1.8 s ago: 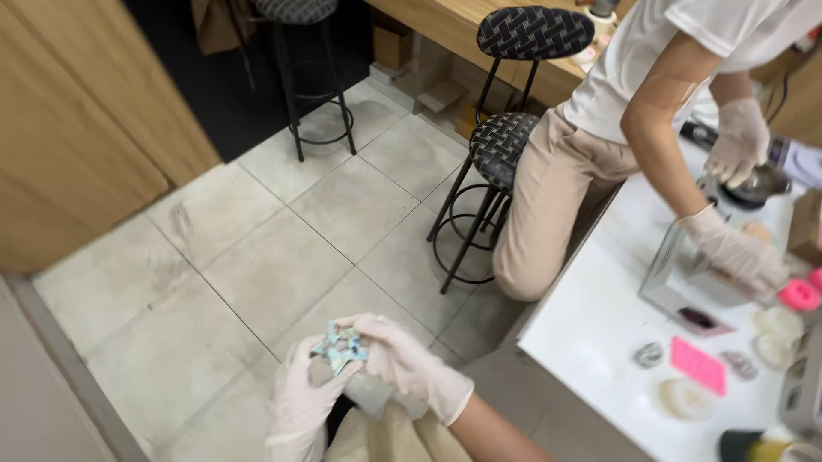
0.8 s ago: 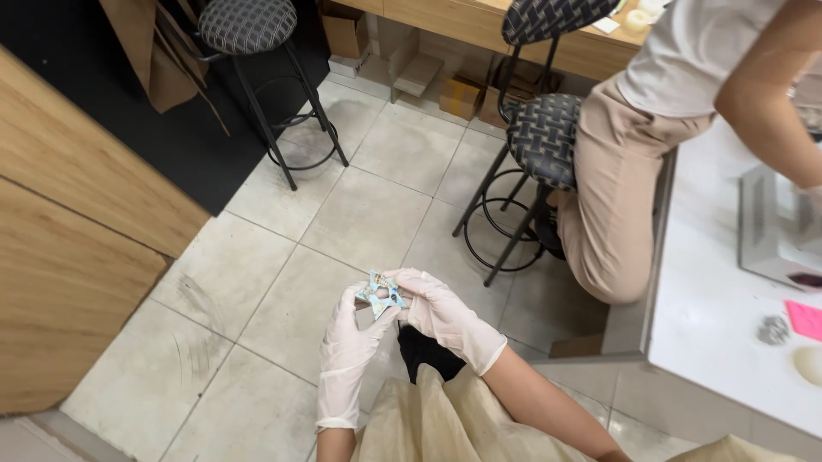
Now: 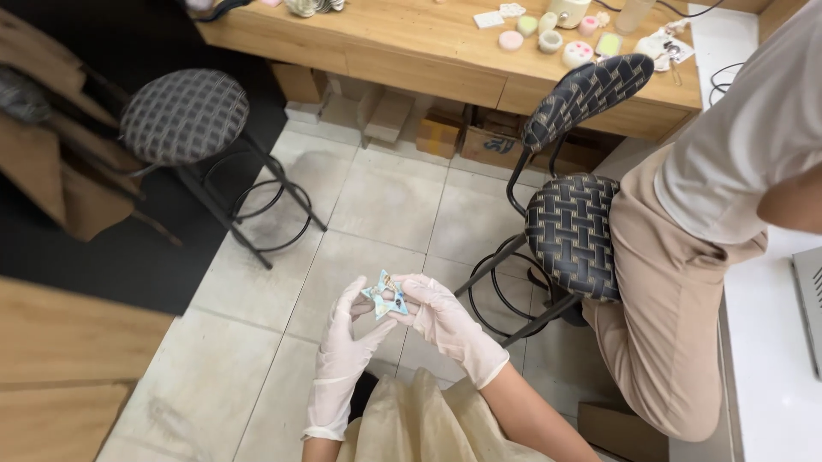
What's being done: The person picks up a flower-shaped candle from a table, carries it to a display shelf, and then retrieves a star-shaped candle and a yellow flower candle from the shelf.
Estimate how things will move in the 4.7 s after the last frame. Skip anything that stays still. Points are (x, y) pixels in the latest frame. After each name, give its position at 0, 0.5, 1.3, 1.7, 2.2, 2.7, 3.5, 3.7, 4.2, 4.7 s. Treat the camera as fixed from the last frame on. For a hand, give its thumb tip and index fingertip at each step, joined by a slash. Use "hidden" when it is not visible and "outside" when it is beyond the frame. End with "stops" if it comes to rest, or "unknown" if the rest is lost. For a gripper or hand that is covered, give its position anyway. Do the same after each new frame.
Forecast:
light blue star-shaped candle: (387, 295) (343, 191) (414, 53) (461, 54) (488, 8) (503, 58) (514, 96) (518, 107) (516, 111) (442, 131)
left hand: (393, 326)/(358, 278) (376, 268)/(366, 231) (428, 194)/(419, 166) (456, 191)/(441, 159) (449, 192)/(449, 164) (449, 185)/(452, 164) (471, 176)/(472, 152) (472, 174)/(472, 149) (474, 183)/(475, 161) (474, 198)/(477, 180)
right hand: (408, 282)/(394, 278) (399, 243)/(392, 237) (466, 171)/(444, 170) (484, 172)/(470, 169) (519, 181)/(508, 176) (507, 169)/(505, 167) (497, 175)/(499, 175) (497, 181)/(501, 182) (493, 185)/(500, 186) (521, 188)/(518, 194)

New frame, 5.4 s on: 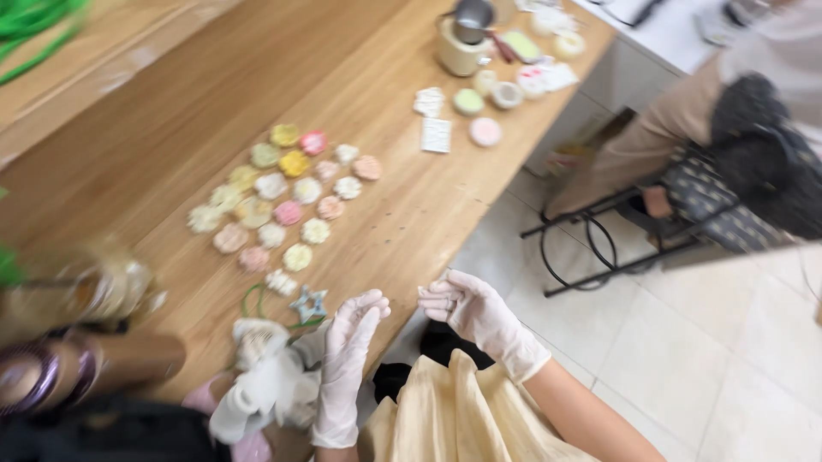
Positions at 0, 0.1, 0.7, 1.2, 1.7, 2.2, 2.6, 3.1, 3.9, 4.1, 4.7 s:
left hand: (374, 314)/(376, 295) (376, 321)/(379, 300) (549, 321)/(625, 333) outside outside outside outside outside outside outside outside
right hand: (454, 277)/(436, 289) (468, 283)/(444, 298) (706, 461)/(655, 461) outside outside unknown

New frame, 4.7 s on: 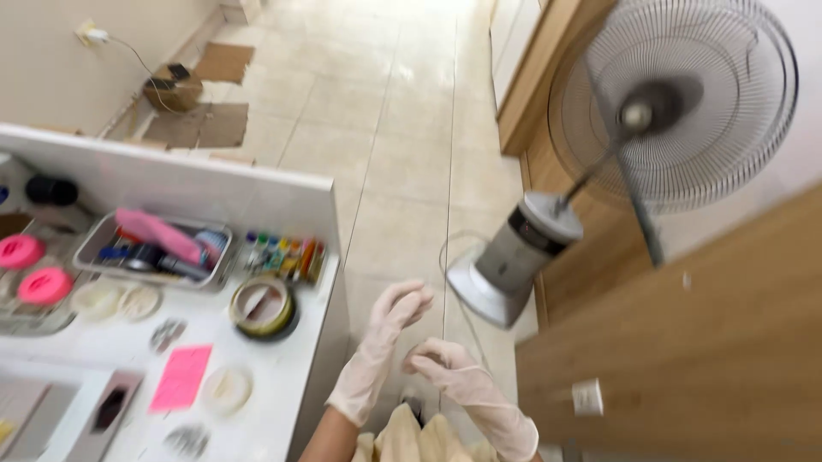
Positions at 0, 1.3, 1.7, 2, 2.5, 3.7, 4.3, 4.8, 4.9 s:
left hand: (411, 296)/(419, 286) (395, 25)/(409, 38) outside/(391, 4) outside outside outside outside outside outside
right hand: (413, 363)/(407, 368) (448, 46)/(435, 46) (434, 7)/(423, 7) outside outside outside outside outside outside

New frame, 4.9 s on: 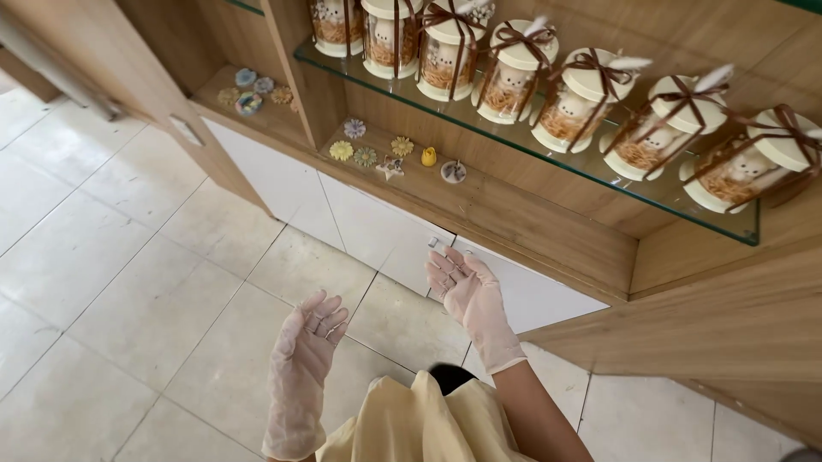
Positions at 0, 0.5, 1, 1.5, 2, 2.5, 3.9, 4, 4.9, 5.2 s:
yellow tulip-shaped flower candle: (429, 157) (429, 157) (416, 161) (445, 184) (411, 196) (325, 310) outside outside outside outside
left hand: (293, 314)/(322, 296) (226, 236)/(258, 224) (236, 149)/(266, 147) (343, 146)/(361, 148) (399, 229)/(431, 184) (311, 321)/(356, 320) outside outside outside outside
right hand: (466, 259)/(447, 253) (429, 190)/(438, 181) (406, 169)/(424, 158) (452, 182)/(456, 180) (418, 207)/(425, 187) (360, 343)/(351, 302) outside outside outside outside

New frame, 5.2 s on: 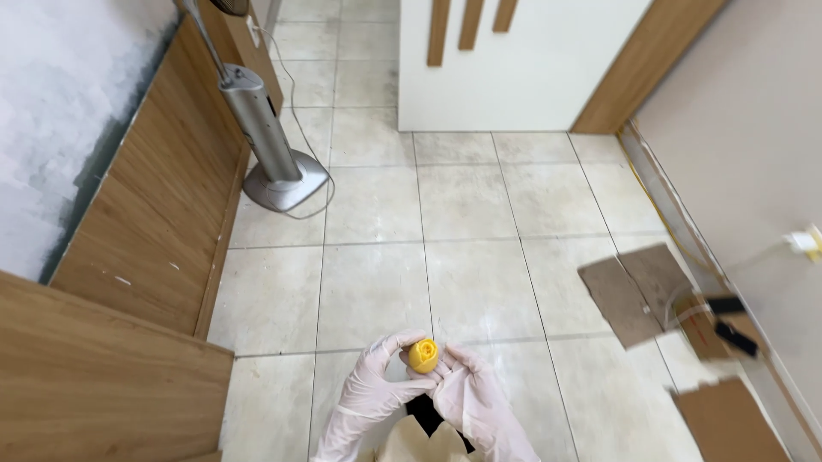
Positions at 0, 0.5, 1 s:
yellow tulip-shaped flower candle: (423, 355) (434, 214) (388, 108)
left hand: (432, 386)/(420, 338) (441, 227)/(427, 205) (398, 116)/(384, 102)
right hand: (452, 344)/(423, 338) (459, 211)/(434, 214) (414, 116)/(398, 115)

